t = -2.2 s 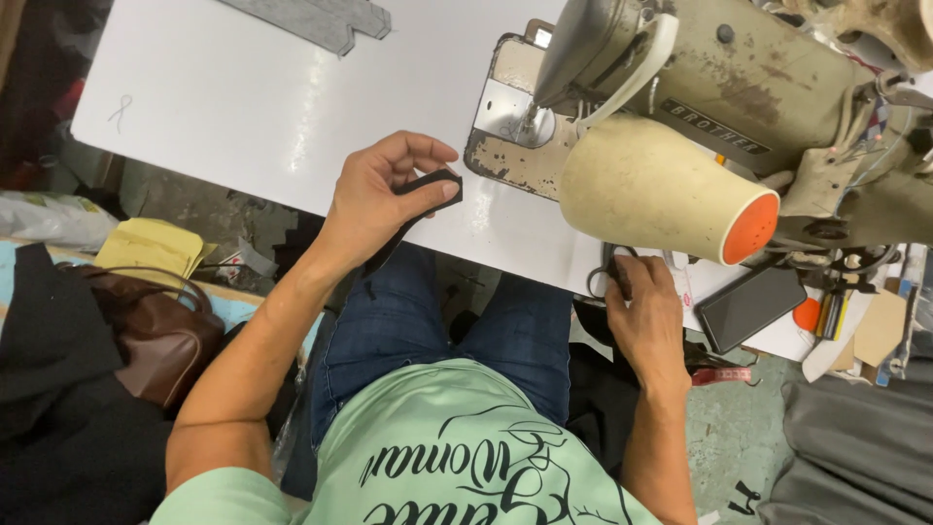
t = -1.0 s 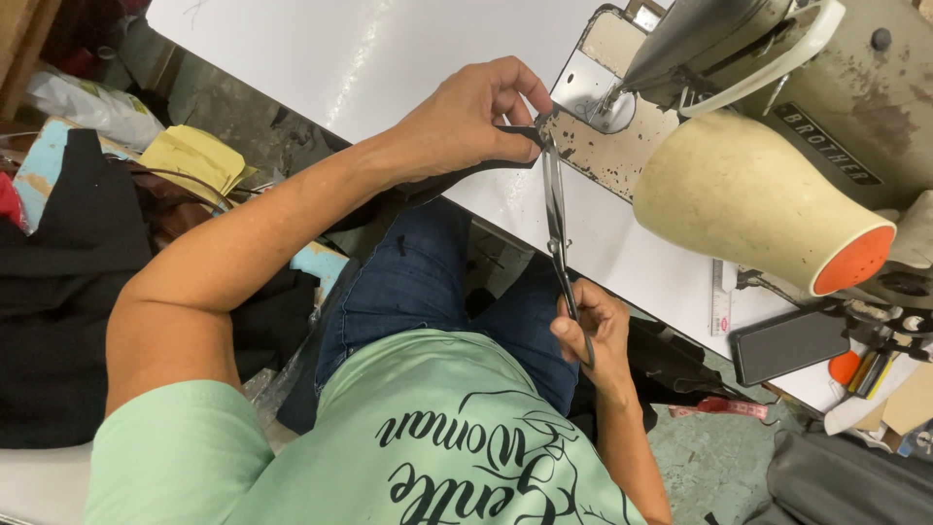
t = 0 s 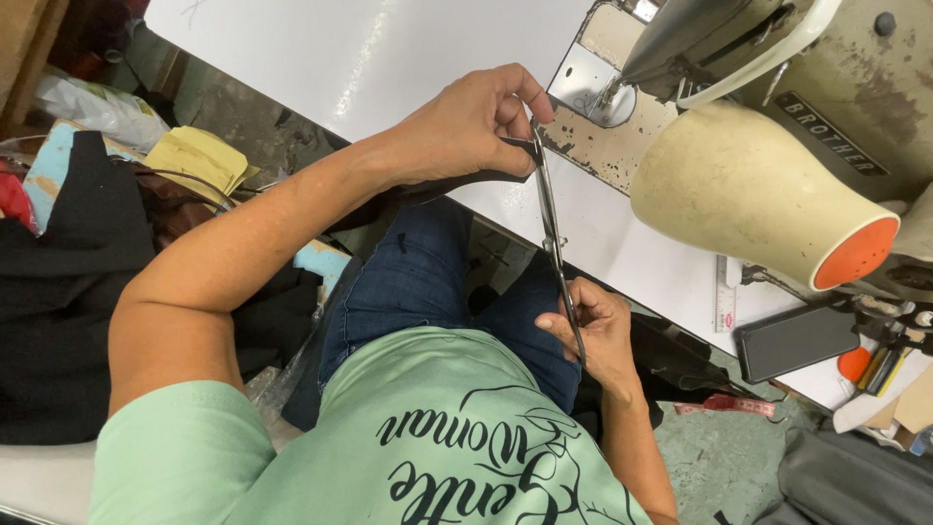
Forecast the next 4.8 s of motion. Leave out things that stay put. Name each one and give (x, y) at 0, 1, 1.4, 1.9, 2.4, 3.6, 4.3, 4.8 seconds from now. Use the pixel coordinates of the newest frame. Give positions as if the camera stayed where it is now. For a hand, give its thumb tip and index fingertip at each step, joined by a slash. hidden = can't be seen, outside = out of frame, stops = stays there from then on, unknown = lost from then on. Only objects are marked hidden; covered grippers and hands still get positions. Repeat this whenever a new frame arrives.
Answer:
black and grey fabric strip: (437, 188) (501, 139) (557, 268) (537, 249) (530, 234) (526, 241) (533, 259) (531, 251)
black-handled scissors: (555, 251) (677, 270) (697, 281) stops
left hand: (531, 171)/(546, 126) (513, 91)/(527, 75) (561, 228)/(582, 225) (575, 195)/(576, 172) (557, 198)/(560, 181) (555, 208)/(560, 203) (554, 209)/(570, 210) (561, 224)/(562, 208)
right hand: (538, 318)/(575, 327) (673, 283)/(692, 260) (522, 248)/(568, 226) (566, 204)/(562, 198) (556, 202)/(574, 183) (558, 216)/(565, 212) (574, 219)/(575, 226) (570, 219)/(568, 223)

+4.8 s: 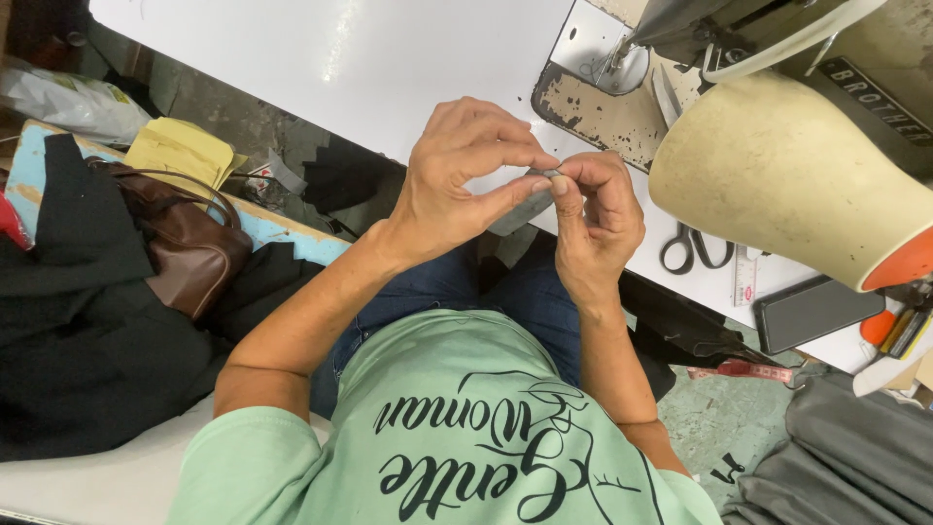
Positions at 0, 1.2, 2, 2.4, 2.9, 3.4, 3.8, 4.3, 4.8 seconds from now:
black and grey fabric strip: (520, 213) (523, 215) (524, 210) (529, 213) (554, 264) (509, 251) (541, 235) (549, 214) (551, 219)
left hand: (551, 182)/(551, 164) (543, 178)/(544, 173) (552, 179)/(550, 167) (551, 171)/(549, 170) (554, 203)/(552, 203) (576, 170)/(577, 170) (584, 146)/(570, 132) (573, 138)/(585, 125) (556, 136)/(565, 137)
right hand: (562, 175)/(560, 179) (561, 182)/(562, 176) (568, 176)/(566, 174) (563, 174)/(563, 172) (558, 207)/(553, 176) (563, 198)/(583, 172) (575, 182)/(587, 151) (577, 168)/(586, 146) (571, 158)/(579, 142)

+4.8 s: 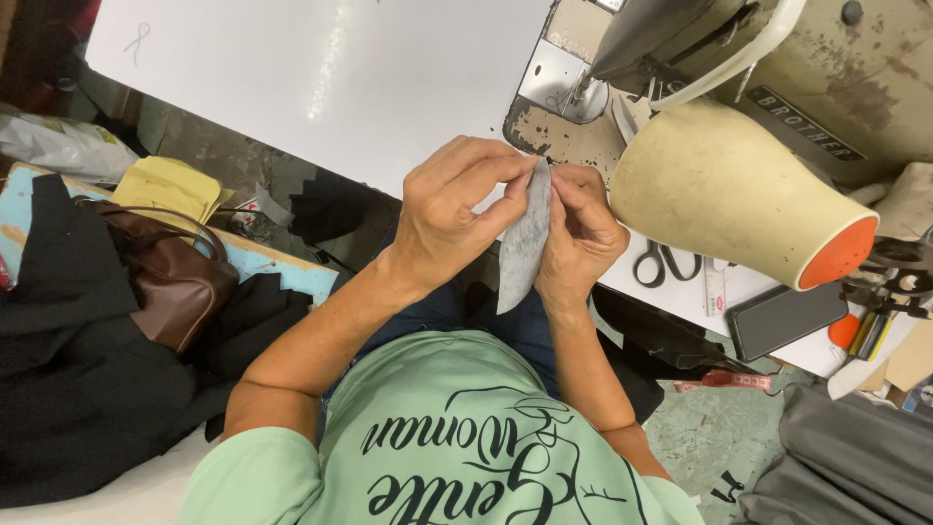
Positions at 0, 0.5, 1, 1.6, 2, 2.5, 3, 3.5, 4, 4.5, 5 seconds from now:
black and grey fabric strip: (525, 241) (510, 247) (509, 248) (499, 270) (467, 268) (499, 256) (493, 232) (469, 226) (435, 192) (473, 79) (470, 83)
black and yellow screwdriver: (867, 331) (867, 331) (867, 331) (867, 331) (867, 331) (867, 331) (867, 331) (867, 331) (867, 331) (867, 331) (892, 307)
left hand: (523, 164)/(530, 165) (518, 171)/(527, 175) (514, 175)/(521, 175) (506, 193)/(512, 183) (507, 188)/(510, 170) (546, 213)/(529, 166) (532, 178)/(524, 167) (513, 170)/(504, 158) (503, 254)/(502, 243) (545, 123)/(544, 108) (533, 122)/(537, 105)
right hand: (541, 184)/(547, 169) (536, 180)/(542, 173) (536, 180)/(539, 176) (523, 196)/(525, 194) (522, 196)/(520, 194) (532, 183)/(526, 186) (527, 180)/(524, 175) (514, 201)/(497, 175) (523, 328)/(517, 259) (693, 242)/(712, 225) (894, 325)/(913, 322)

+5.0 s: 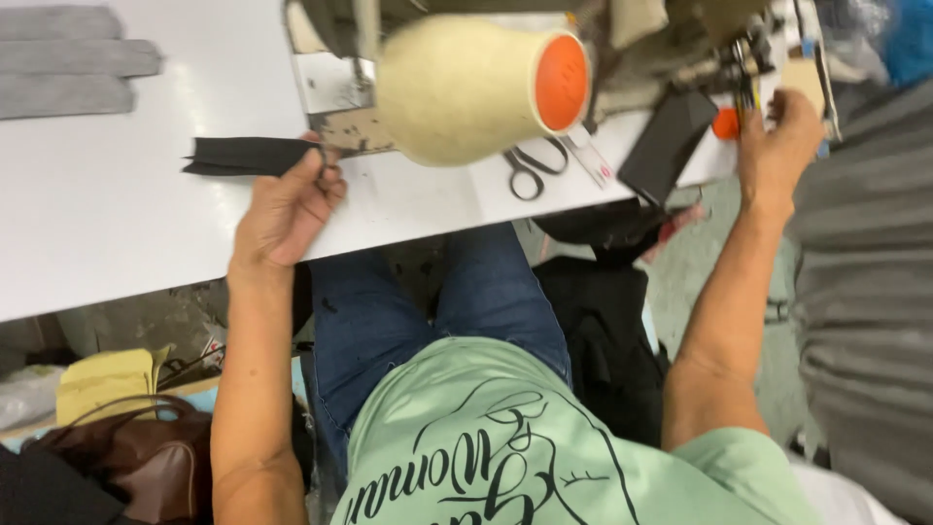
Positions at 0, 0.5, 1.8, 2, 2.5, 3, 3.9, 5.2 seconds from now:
black and grey fabric strip: (251, 156) (233, 176) (234, 184) (236, 186) (203, 186) (192, 202) (208, 192) (224, 178)
black and yellow screwdriver: (746, 96) (851, 138) (378, 232) (377, 234) (378, 241) (361, 255) (366, 181) (304, 193)
left hand: (318, 156)/(316, 138) (302, 170)/(302, 153) (292, 179)/(293, 157) (295, 182)/(292, 160) (296, 200)/(299, 185) (350, 239)/(350, 229) (296, 220)/(297, 201) (265, 216)/(266, 211)
right hand: (756, 111)/(768, 98) (848, 144)/(864, 137) (399, 237)/(378, 219) (396, 241)/(375, 223) (387, 251)/(373, 232) (377, 264)/(364, 248) (349, 204)/(362, 189) (298, 217)/(297, 197)

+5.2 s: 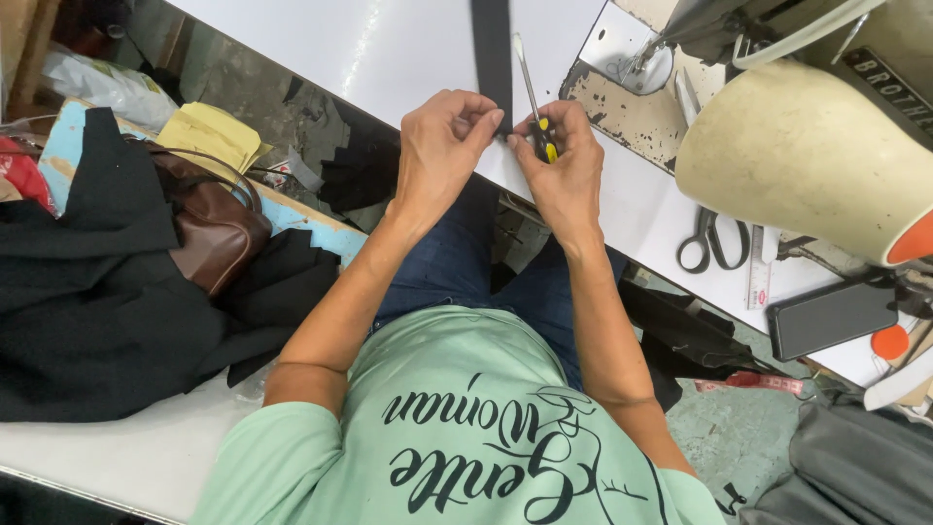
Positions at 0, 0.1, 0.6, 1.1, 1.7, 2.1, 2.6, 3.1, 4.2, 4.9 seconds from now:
black and grey fabric strip: (493, 58) (513, 57) (520, 84) (496, 68) (507, 80) (520, 96) (509, 121) (453, 157) (605, 13) (516, 97)
black and yellow screwdriver: (539, 122) (544, 123) (567, 121) (565, 220) (560, 211) (561, 214) (518, 252) (455, 275) hidden hidden
left hand: (495, 115)/(495, 112) (496, 115)/(495, 109) (517, 117)/(518, 121) (526, 94)/(527, 105) (538, 110)/(533, 110) (547, 129)/(540, 121) (533, 189)/(521, 184) (464, 231)/(452, 236) (585, 51)/(542, 62) (544, 18)/(558, 15)
right hand: (515, 137)/(534, 122) (517, 136)/(538, 124) (529, 132)/(548, 123) (551, 225)/(561, 187) (542, 217)/(549, 180) (539, 212)/(553, 175) (505, 252)/(512, 227) (475, 240)/(476, 223) (609, 47)/(613, 46) (542, 117)/(536, 88)

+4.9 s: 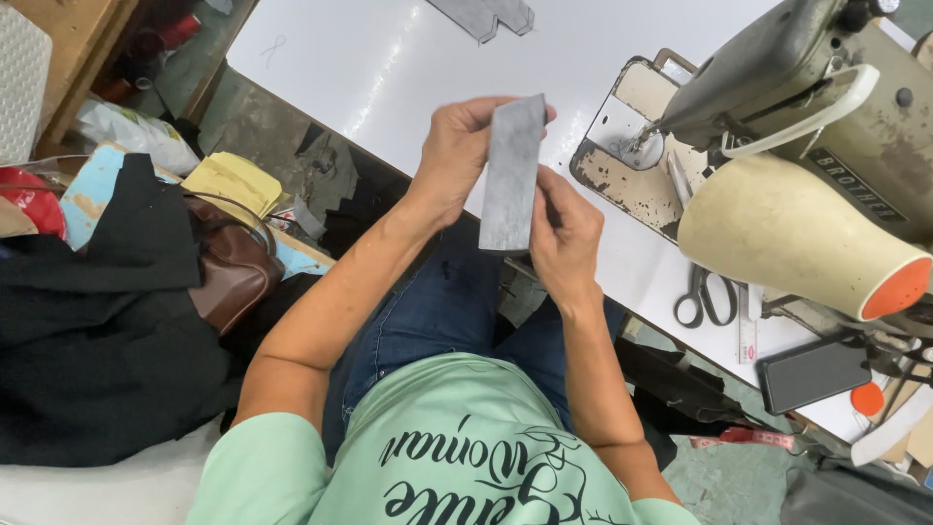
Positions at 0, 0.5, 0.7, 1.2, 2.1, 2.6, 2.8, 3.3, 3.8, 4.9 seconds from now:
black and grey fabric strip: (512, 172) (521, 125) (501, 130) (518, 143) (508, 151) (543, 137) (565, 139) (567, 155) (581, 167) (574, 191)
black and yellow screwdriver: hidden (538, 223) (532, 219) (537, 228) (537, 232) (559, 277) (559, 280) (557, 284) (554, 286) (566, 299)
left hand: (536, 114)/(547, 112) (537, 166)/(535, 174) (537, 172)/(538, 179) (537, 178)/(531, 185) (532, 197)/(532, 202) (542, 204)/(552, 196) (542, 205)/(551, 199) (536, 207)/(547, 200) (537, 205)/(542, 208) (555, 218)/(557, 216)
right hand: (534, 189)/(528, 165) (531, 225)/(543, 171) (532, 225)/(547, 172) (536, 239)/(550, 192) (538, 238)/(546, 192) (559, 250)/(551, 205) (560, 254)/(549, 208) (557, 256)/(547, 210) (557, 259)/(553, 213) (568, 269)/(565, 220)

